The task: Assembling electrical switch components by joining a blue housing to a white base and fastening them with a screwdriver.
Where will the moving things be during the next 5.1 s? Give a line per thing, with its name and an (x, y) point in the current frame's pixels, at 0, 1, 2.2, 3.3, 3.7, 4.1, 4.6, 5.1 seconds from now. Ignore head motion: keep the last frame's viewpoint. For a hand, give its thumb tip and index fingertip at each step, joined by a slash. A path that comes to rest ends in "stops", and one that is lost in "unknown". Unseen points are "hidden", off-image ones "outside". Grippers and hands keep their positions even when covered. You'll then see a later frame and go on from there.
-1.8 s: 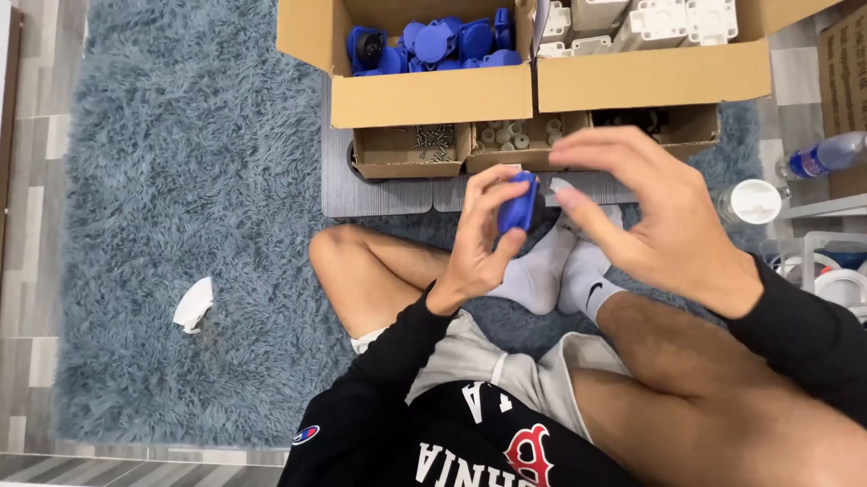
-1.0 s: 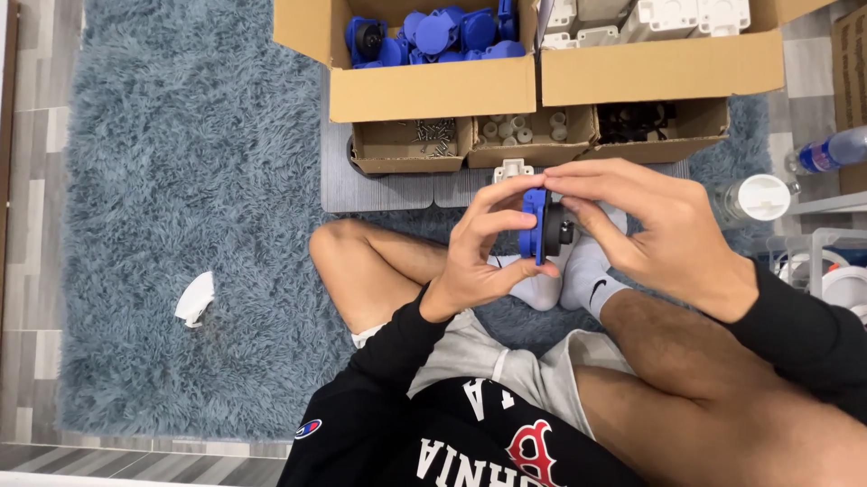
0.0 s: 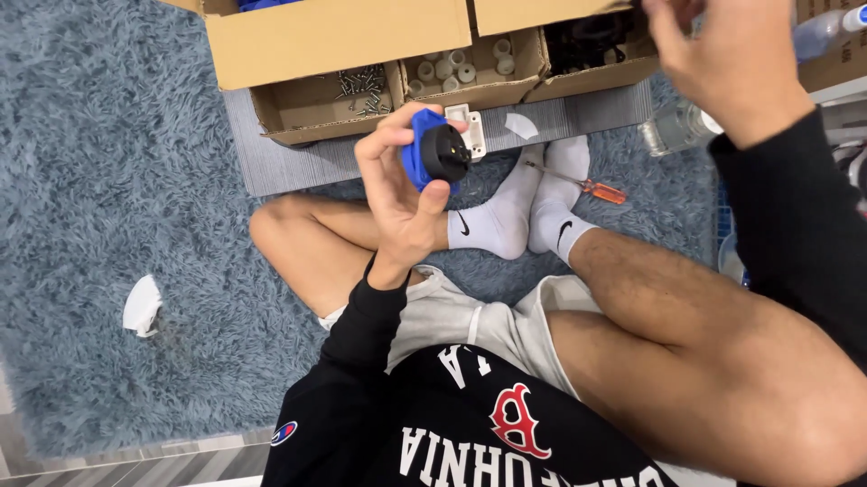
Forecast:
blue socket housing with black core: (436, 150) (459, 168) (385, 164) (397, 186) (388, 198) (379, 183) (358, 168) (366, 170)
orange-handled screwdriver: (588, 185) (586, 180) (551, 228) (567, 200) (546, 225) (534, 206) (514, 209) (524, 210)
left hand: (448, 182)/(410, 136) (418, 169)/(460, 125) (340, 157)/(384, 127) (360, 171)/(406, 150) (357, 182)/(394, 165) (361, 166)/(385, 146) (332, 153)/(358, 128) (344, 153)/(370, 130)
right hand: outside/(668, 1) (614, 194)/(610, 178) (615, 200)/(556, 177) (635, 196)/(587, 173) (603, 240)/(559, 192) (589, 185)/(543, 160) (579, 209)/(546, 156) (582, 211)/(547, 165)

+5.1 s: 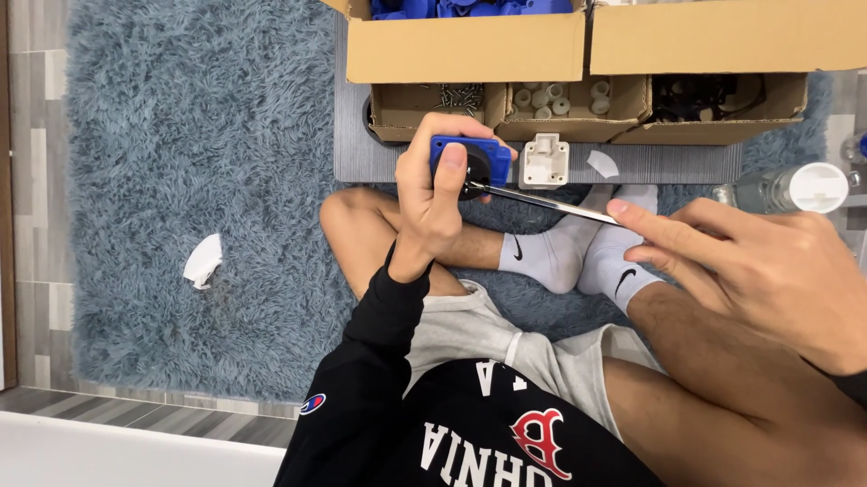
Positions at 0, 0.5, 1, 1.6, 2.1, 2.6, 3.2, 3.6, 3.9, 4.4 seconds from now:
blue socket housing with black core: (470, 165) (478, 168) (479, 165) (447, 150) (454, 157) (463, 158) (470, 154) (479, 159) (483, 159) (476, 166)
orange-handled screwdriver: (616, 221) (625, 219) (609, 212) (615, 202) (612, 209) (611, 208) (621, 210) (619, 208) (605, 216) (614, 231)
left hand: (458, 146)/(482, 133) (472, 147)/(496, 148) (475, 148)/(495, 145) (433, 132)/(456, 117) (453, 146)/(463, 128) (464, 145)/(476, 129) (451, 136)/(476, 114) (459, 129)/(484, 125) (462, 132)/(486, 129) (433, 165)/(479, 134)
right hand: (648, 249)/(625, 200) (656, 232)/(624, 193) (653, 244)/(613, 195) (665, 222)/(622, 184) (665, 230)/(621, 194) (666, 229)/(623, 194) (658, 239)/(637, 197) (691, 244)/(628, 195) (650, 249)/(615, 202) (642, 257)/(615, 214)

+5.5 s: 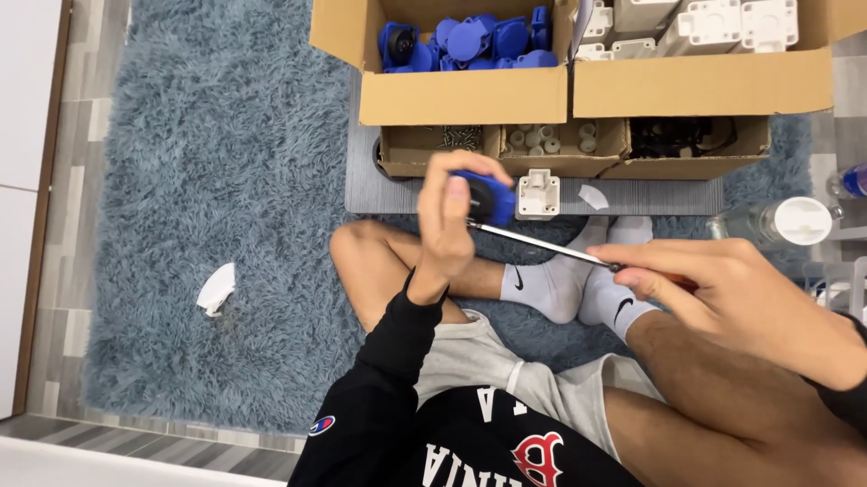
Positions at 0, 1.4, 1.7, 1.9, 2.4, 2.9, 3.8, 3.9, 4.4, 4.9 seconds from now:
blue socket housing with black core: (482, 199) (532, 238) (543, 246) (545, 251) (560, 272) (555, 258) (563, 253) (561, 240) (550, 237) (533, 232)
orange-handled screwdriver: (603, 262) (574, 282) (580, 281) (577, 289) (597, 321) (654, 213) (594, 291) (594, 291) (636, 236) (624, 245)
left hand: (461, 183)/(484, 170) (494, 199)/(568, 217) (491, 227)/(567, 176) (519, 242)/(563, 190) (523, 237)/(576, 232) (522, 220)/(584, 272) (546, 258)/(578, 207) (554, 261)/(571, 191) (570, 281)/(550, 189) (550, 272)/(541, 191)
right hand: (630, 287)/(600, 258) (588, 231)/(539, 202) (585, 254)/(558, 200) (577, 271)/(562, 209) (573, 286)/(566, 235) (613, 241)/(594, 243) (581, 292)/(571, 216) (573, 295)/(575, 211) (604, 254)/(598, 175) (593, 267)/(591, 190)

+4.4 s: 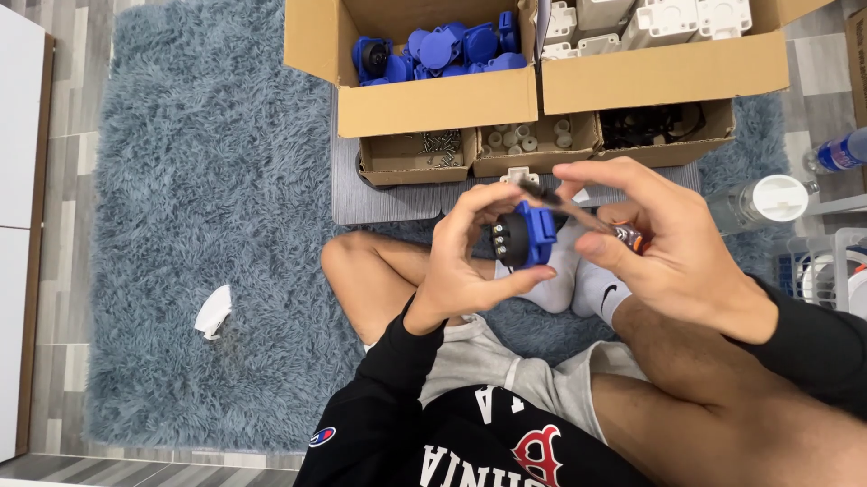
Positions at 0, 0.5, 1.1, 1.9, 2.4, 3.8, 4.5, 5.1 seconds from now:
blue socket housing with black core: (523, 235) (506, 232) (538, 245) (527, 247) (538, 239) (512, 221) (519, 224) (526, 236)
orange-handled screwdriver: (603, 229) (594, 238) (566, 288) (652, 192) (585, 241) (601, 213) (591, 238) (576, 280)
left hand: (547, 278)/(517, 189) (526, 270)/(510, 191) (509, 237)/(550, 200) (501, 220)/(543, 220) (509, 231)/(543, 190) (518, 259)/(510, 197) (491, 228)/(503, 190) (497, 241)/(525, 198)
right hand: (574, 248)/(562, 172) (567, 262)/(557, 187) (549, 275)/(534, 211) (584, 258)/(563, 203) (552, 285)/(539, 209) (556, 257)/(546, 181) (552, 278)/(540, 193) (555, 270)/(533, 215)

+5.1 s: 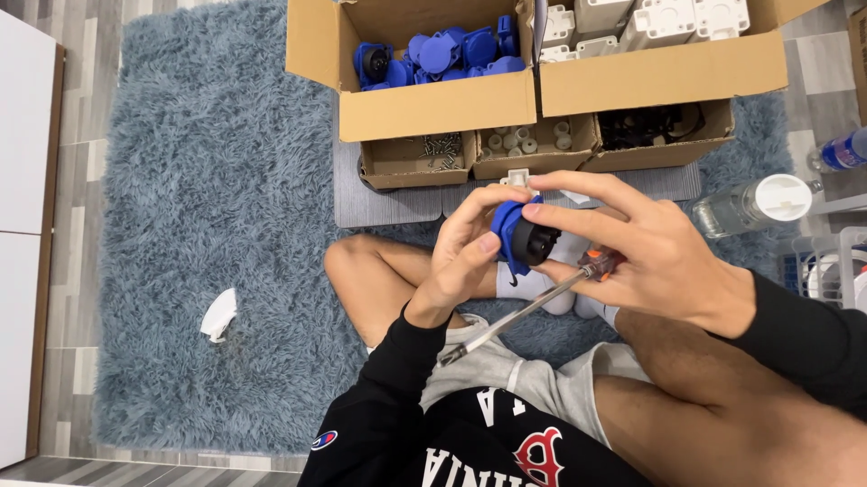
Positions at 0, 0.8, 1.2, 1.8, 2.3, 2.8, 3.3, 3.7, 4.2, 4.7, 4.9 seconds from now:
blue socket housing with black core: (524, 235) (510, 214) hidden hidden hidden hidden hidden hidden hidden hidden hidden
white square base: (518, 179) (518, 179) (518, 179) (518, 179) (512, 190) (510, 207) (508, 243) (534, 232) (521, 240) stops
orange-handled screwdriver: (574, 279) (564, 279) (559, 292) (560, 305) (563, 329) (586, 270) (600, 219) (593, 225) (583, 261) (580, 263) (582, 274)
left hand: (496, 240)/(523, 197) (509, 247)/(506, 180) (420, 102)/(386, 70) (474, 187)/(472, 165) (547, 214)/(505, 168) (516, 239)/(496, 177) (514, 275)/(486, 242) (545, 308)/(507, 229) (500, 266)/(508, 203) (512, 282)/(489, 219) (529, 296)/(499, 200)
right hand: (554, 269)/(531, 214) (548, 254)/(529, 213) (539, 264)/(519, 227) (564, 311)/(556, 287) (577, 341)/(579, 326) (551, 285)/(606, 293) (563, 230)/(544, 195) (552, 278)/(543, 187) (549, 297)/(533, 189) (544, 287)/(528, 210) (541, 285)/(531, 216)

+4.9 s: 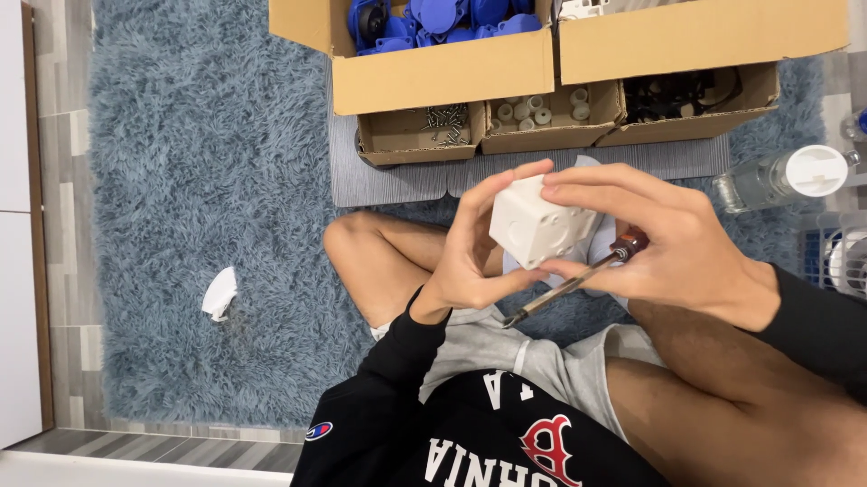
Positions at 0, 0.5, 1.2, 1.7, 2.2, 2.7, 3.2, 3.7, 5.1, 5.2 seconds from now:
white square base: (540, 221) (523, 207) (537, 211) (533, 230) (508, 196) (500, 183) (502, 183) (476, 196) (512, 188) (519, 185)
orange-handled screwdriver: (604, 261) (608, 251) (605, 238) (597, 263) (596, 249) (587, 242) (583, 259) (575, 277) hidden hidden
left hand: (543, 281)/(515, 179) (510, 241)/(489, 183) (534, 270)/(487, 206) (506, 238)/(530, 183) (507, 251)/(492, 157) (515, 232)/(483, 161) (511, 227)/(481, 157) (452, 230)/(472, 141) (529, 218)/(511, 160) (530, 215)/(509, 160)
right hand: (558, 271)/(549, 198) (558, 255)/(561, 186) (566, 260)/(555, 172) (571, 277)/(541, 192) (561, 258)/(553, 180) (581, 251)/(570, 238) (579, 270)/(551, 255) (569, 291)/(564, 278) (574, 190)/(575, 155) (572, 192)/(572, 159)

